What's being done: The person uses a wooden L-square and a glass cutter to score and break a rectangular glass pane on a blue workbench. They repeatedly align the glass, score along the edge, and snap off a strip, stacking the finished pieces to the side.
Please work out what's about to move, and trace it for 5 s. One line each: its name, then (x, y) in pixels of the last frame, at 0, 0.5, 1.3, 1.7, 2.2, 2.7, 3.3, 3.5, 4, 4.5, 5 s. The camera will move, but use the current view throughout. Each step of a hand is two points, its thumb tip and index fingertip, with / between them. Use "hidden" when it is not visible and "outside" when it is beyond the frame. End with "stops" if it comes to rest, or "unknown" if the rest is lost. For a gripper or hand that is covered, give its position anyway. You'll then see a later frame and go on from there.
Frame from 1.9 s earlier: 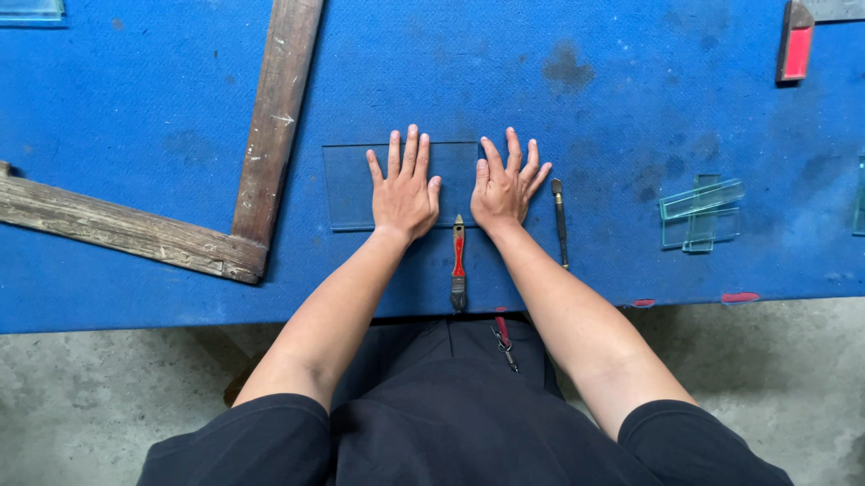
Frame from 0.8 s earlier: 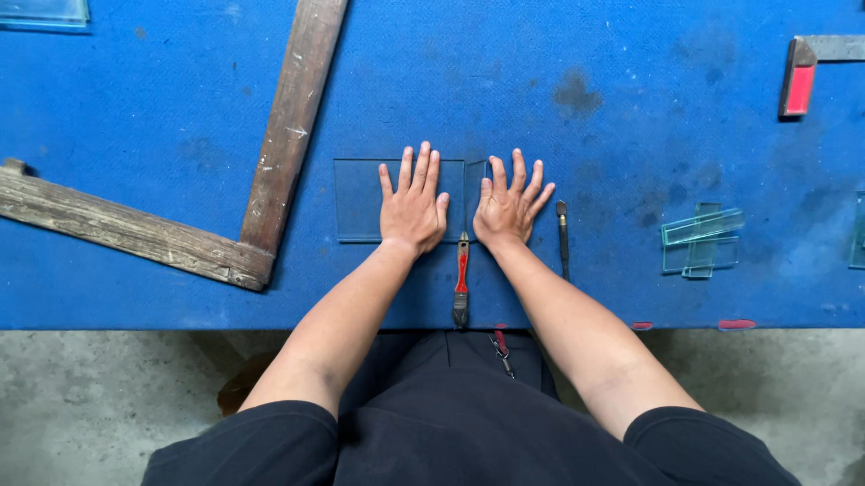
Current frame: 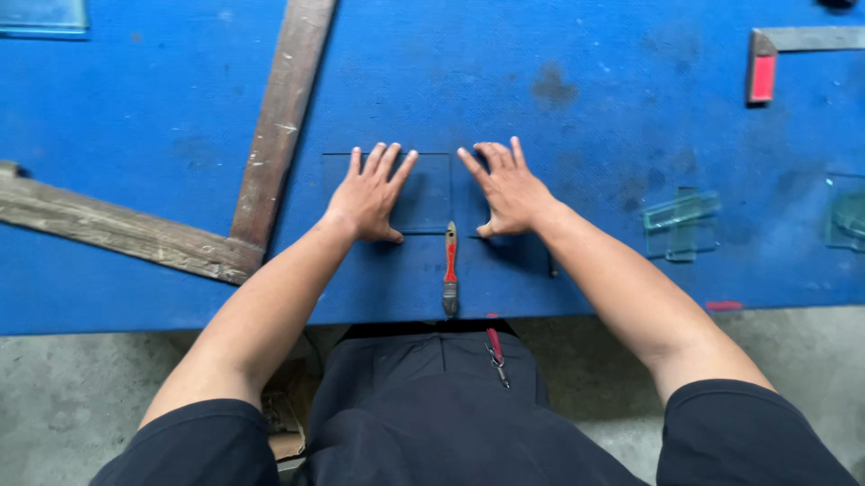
wooden L-square: (276, 127) (276, 127) (276, 127) (276, 127) (276, 127) (292, 106) (391, 131) (410, 125) (426, 121) (426, 124) (415, 127)
narrow glass strip: (484, 193) (694, 231) (694, 216) stops
red-handled brush: (450, 270) (450, 270) (450, 270) (451, 264) (593, 209) (604, 204) stops
left hand: (398, 243)/(416, 153) (393, 236)/(415, 148) (399, 235)/(421, 146) (401, 233)/(427, 145) (390, 249)/(421, 169) (223, 279)/(224, 191) (347, 295)/(350, 246) (372, 294)/(376, 245) (386, 198)/(368, 137) (383, 197)/(374, 147) (386, 194)/(382, 143)
right hand: (482, 236)/(460, 150) (667, 265)/(732, 187) (614, 245)/(674, 222) (438, 277)/(459, 241) (579, 224)/(599, 208) (412, 251)/(409, 171) (466, 209)/(488, 162) (471, 221)/(481, 187) (425, 250)/(445, 249) (425, 253)/(444, 251) (445, 243)/(451, 248)

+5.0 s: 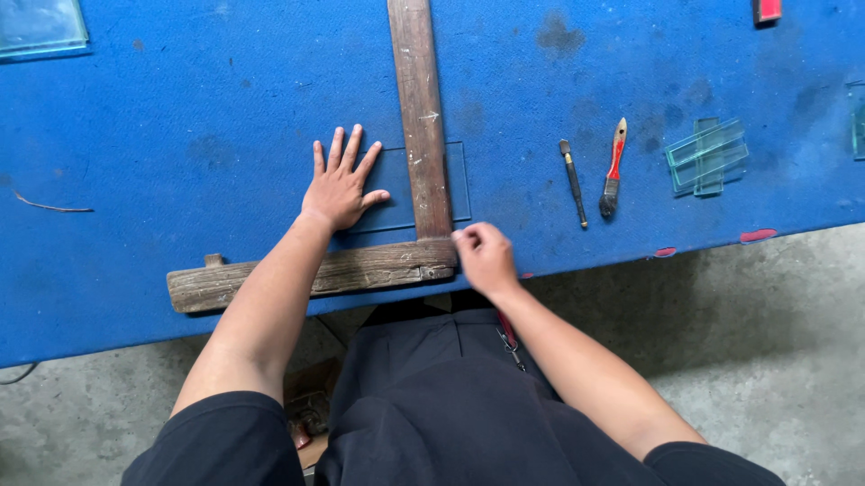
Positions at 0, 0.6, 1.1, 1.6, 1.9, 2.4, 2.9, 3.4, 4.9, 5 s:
wooden L-square: (423, 116) (423, 116) (406, 113) (407, 111) (410, 110) stops
red-handled brush: (614, 169) (614, 169) (614, 169) (614, 169) (614, 169) (614, 169) (614, 169) (603, 167) (484, 198) (488, 211)
left hand: (391, 195)/(379, 146) (405, 174)/(392, 151) (397, 177)/(392, 160) (403, 176)/(393, 161) (405, 175)/(393, 159) (405, 182)/(397, 153) (408, 180)/(400, 150) (419, 253)/(395, 200) (424, 218)/(410, 157) (425, 217)/(412, 156)
right hand: (457, 234)/(464, 238) (426, 284)/(425, 247) (414, 277)/(412, 246) (413, 277)/(413, 244) (414, 277)/(413, 243) (414, 286)/(414, 252) (414, 284)/(417, 248) (562, 179)/(574, 166) (466, 192)/(471, 195) (471, 206)/(474, 209)

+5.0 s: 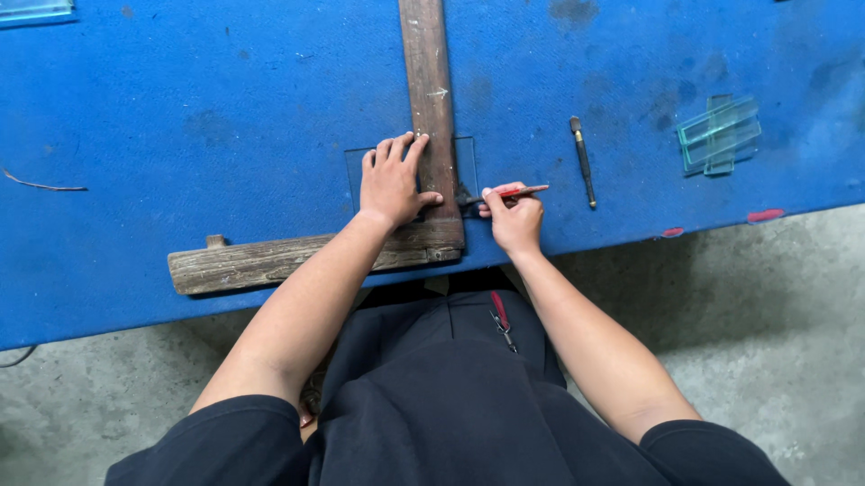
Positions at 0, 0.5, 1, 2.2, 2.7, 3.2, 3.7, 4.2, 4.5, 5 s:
red-handled brush: (504, 196) (619, 128) (623, 136) stops
black pen-shaped glass cutter: (584, 162) (584, 162) (578, 157) (465, 177) (469, 160) (504, 150) (475, 172) (463, 171) stops
left hand: (439, 202)/(425, 138) (437, 204)/(423, 141) (434, 200)/(419, 137) (436, 200)/(445, 138) stops
right hand: (486, 191)/(490, 194) (602, 128)/(603, 137) (570, 150)/(585, 148) (460, 154)/(453, 159) (463, 141)/(462, 147) (493, 142)/(490, 136) (464, 156)/(464, 140) stops

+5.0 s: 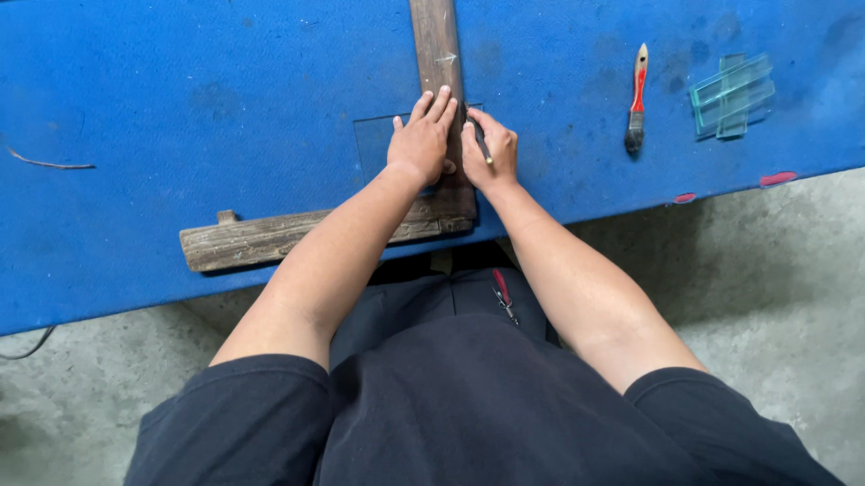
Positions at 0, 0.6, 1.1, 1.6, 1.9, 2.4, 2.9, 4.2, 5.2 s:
wooden L-square: (439, 59) (439, 59) (439, 59) (439, 59) (439, 59) (439, 59) (432, 65) (298, 55) (298, 55)
red-handled brush: (637, 99) (637, 99) (637, 99) (637, 99) (637, 99) (637, 99) (637, 99) (483, 244) (478, 231)
black pen-shaped glass cutter: (480, 138) (482, 125) (484, 146) (487, 184) (489, 200) (489, 216) (551, 146) stops
left hand: (449, 172)/(453, 100) (448, 173)/(451, 103) (450, 175)/(450, 105) (451, 173)/(451, 99) (451, 174)/(453, 99) (451, 172)/(452, 98) (408, 273)/(413, 199) (414, 200)/(413, 112) (428, 201)/(436, 121)
right hand: (469, 124)/(467, 109) (469, 112)/(464, 106) (472, 136)/(466, 132) (476, 173)/(472, 163) (478, 190)/(474, 179) (478, 205)/(474, 194) (551, 146)/(543, 134) (477, 243)/(484, 242) (472, 227)/(482, 231)

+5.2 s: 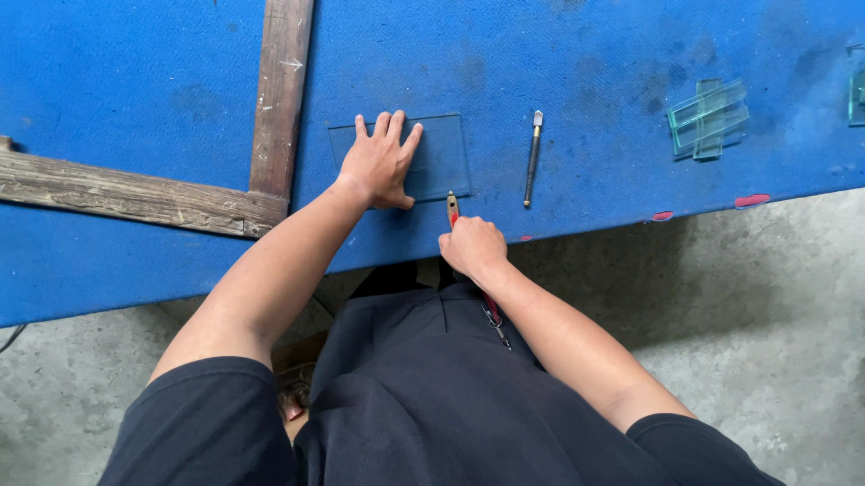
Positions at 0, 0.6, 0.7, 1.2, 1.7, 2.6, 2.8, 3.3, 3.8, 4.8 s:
wooden L-square: (284, 65) (284, 65) (284, 65) (284, 65) (284, 65) (284, 65) (284, 65) (284, 65) (279, 49) (396, 65)
rectangular glass pane: (399, 162) (395, 159) (395, 159) (395, 159) (390, 151) (389, 149) (389, 149) (394, 153) (386, 149) (386, 149)
narrow glass strip: hidden hidden hidden (456, 152) (457, 145) (706, 106) stops
red-handled brush: (457, 239) (456, 233) (456, 233) (456, 233) (456, 233) (456, 233) (456, 233) (535, 199) (603, 153) (603, 153)
left hand: (409, 207)/(420, 128) (426, 155)/(401, 115) (426, 156)/(401, 116) (434, 162)/(403, 120) (398, 206)/(400, 111) (392, 207)/(400, 112) (396, 200)/(408, 104) (400, 200)/(418, 105) (221, 246)/(215, 167) (375, 203)/(353, 177)
right hand: (452, 235)/(463, 239) (468, 131)/(478, 107) (469, 131)/(479, 108) (475, 133)/(482, 110) (466, 190)/(433, 104) (666, 120)/(769, 69) (519, 189)/(527, 189) (529, 200)/(537, 204) (514, 151)/(517, 119) (449, 164)/(459, 131)

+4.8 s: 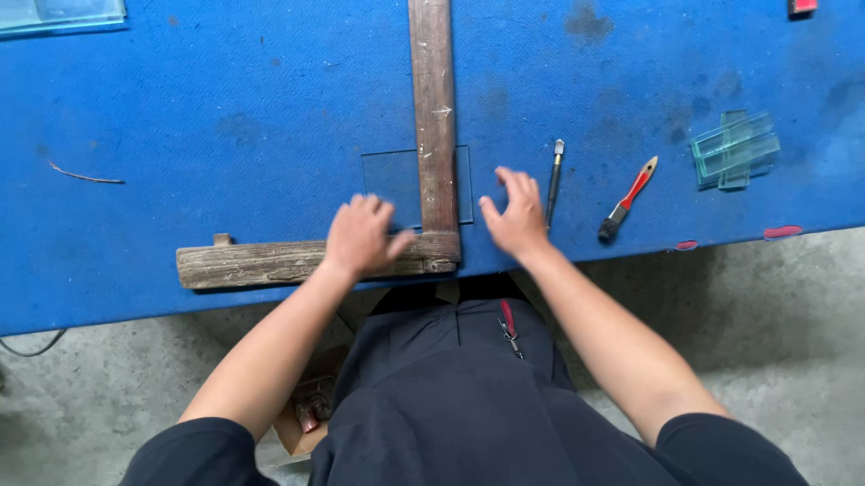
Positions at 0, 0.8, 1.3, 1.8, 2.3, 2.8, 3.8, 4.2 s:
left hand: (409, 239)/(389, 214) (427, 163)/(410, 126) (404, 162)/(377, 120) (379, 176)/(368, 166) (423, 164)/(416, 156) (433, 175)/(415, 152) (386, 198)/(368, 194) (379, 198)/(363, 197)
right hand: (481, 203)/(492, 172) (444, 277)/(482, 210) (446, 279)/(472, 213) (445, 276)/(465, 218) (446, 275)/(466, 218) (445, 270)/(454, 227) stops

